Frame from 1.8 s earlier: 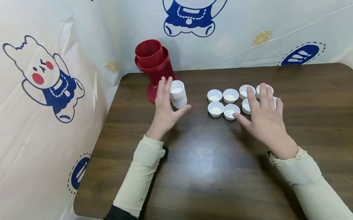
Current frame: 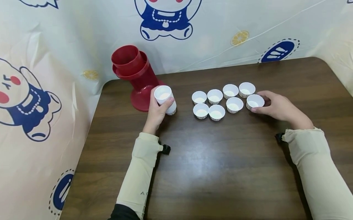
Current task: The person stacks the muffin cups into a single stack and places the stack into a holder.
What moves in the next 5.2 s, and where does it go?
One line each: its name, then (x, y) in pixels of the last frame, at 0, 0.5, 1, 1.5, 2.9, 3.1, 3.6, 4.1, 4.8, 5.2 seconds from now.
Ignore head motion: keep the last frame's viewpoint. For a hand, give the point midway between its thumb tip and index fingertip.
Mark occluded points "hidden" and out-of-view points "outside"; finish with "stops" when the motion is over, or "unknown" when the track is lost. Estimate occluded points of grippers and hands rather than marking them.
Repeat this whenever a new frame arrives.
white paper muffin cup: (255, 103) (257, 101) (257, 99) (251, 97) (203, 90) (194, 91) (181, 90) (172, 86) (164, 87) (160, 89)
right hand: (250, 102) (250, 101) (251, 98) (246, 95) (198, 89) (189, 89) (175, 89) (167, 85) (157, 85) (154, 87)

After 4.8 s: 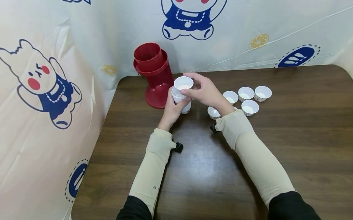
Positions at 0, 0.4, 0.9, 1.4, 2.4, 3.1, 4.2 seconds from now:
white paper muffin cup: (184, 85) (179, 87) (180, 91) stops
right hand: (177, 83) (173, 85) (174, 89) (174, 90) (190, 84) (219, 78) (264, 85)

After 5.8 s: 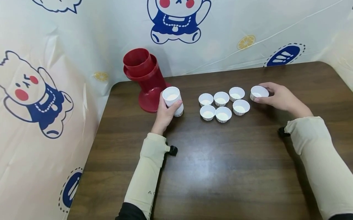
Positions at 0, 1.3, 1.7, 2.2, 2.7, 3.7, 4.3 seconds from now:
white paper muffin cup: (259, 94) (255, 95) (243, 93) (226, 87) (213, 85) (183, 85) (172, 86)
right hand: (252, 92) (248, 94) (236, 91) (219, 86) (205, 83) (176, 84) (164, 85)

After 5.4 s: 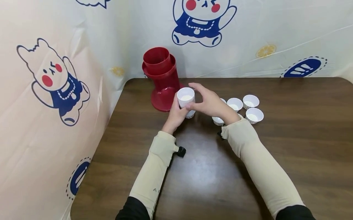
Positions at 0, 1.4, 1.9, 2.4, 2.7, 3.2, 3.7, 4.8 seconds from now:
white paper muffin cup: (254, 116) (254, 115) (259, 114) (262, 111) (262, 112) (264, 108) (263, 107) (247, 103)
right hand: (183, 95) (247, 117) (251, 113) (256, 112) (256, 112) (257, 107) (256, 107) (239, 102)

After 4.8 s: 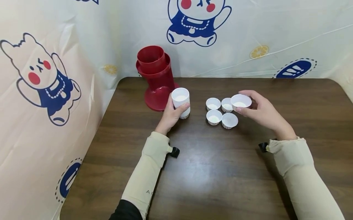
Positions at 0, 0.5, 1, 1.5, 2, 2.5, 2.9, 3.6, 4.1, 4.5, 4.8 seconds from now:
white paper muffin cup: (241, 103) (223, 95) (204, 92) (188, 88) (180, 89) (179, 95) stops
right hand: (233, 102) (215, 94) (197, 90) (181, 87) (172, 87) (172, 93) (172, 95) (204, 87) (239, 89) (240, 98) (237, 98)

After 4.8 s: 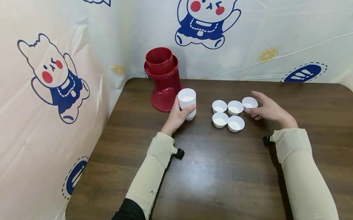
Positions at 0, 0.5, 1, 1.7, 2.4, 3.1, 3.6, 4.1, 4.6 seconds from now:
white paper muffin cup: (250, 105) (250, 105) (255, 107) (258, 106) (244, 99) (214, 91) (194, 91) (184, 93) (181, 96)
right hand: (244, 101) (243, 104) (249, 104) (249, 104) (235, 98) (206, 90) (187, 91) (179, 91) (176, 94)

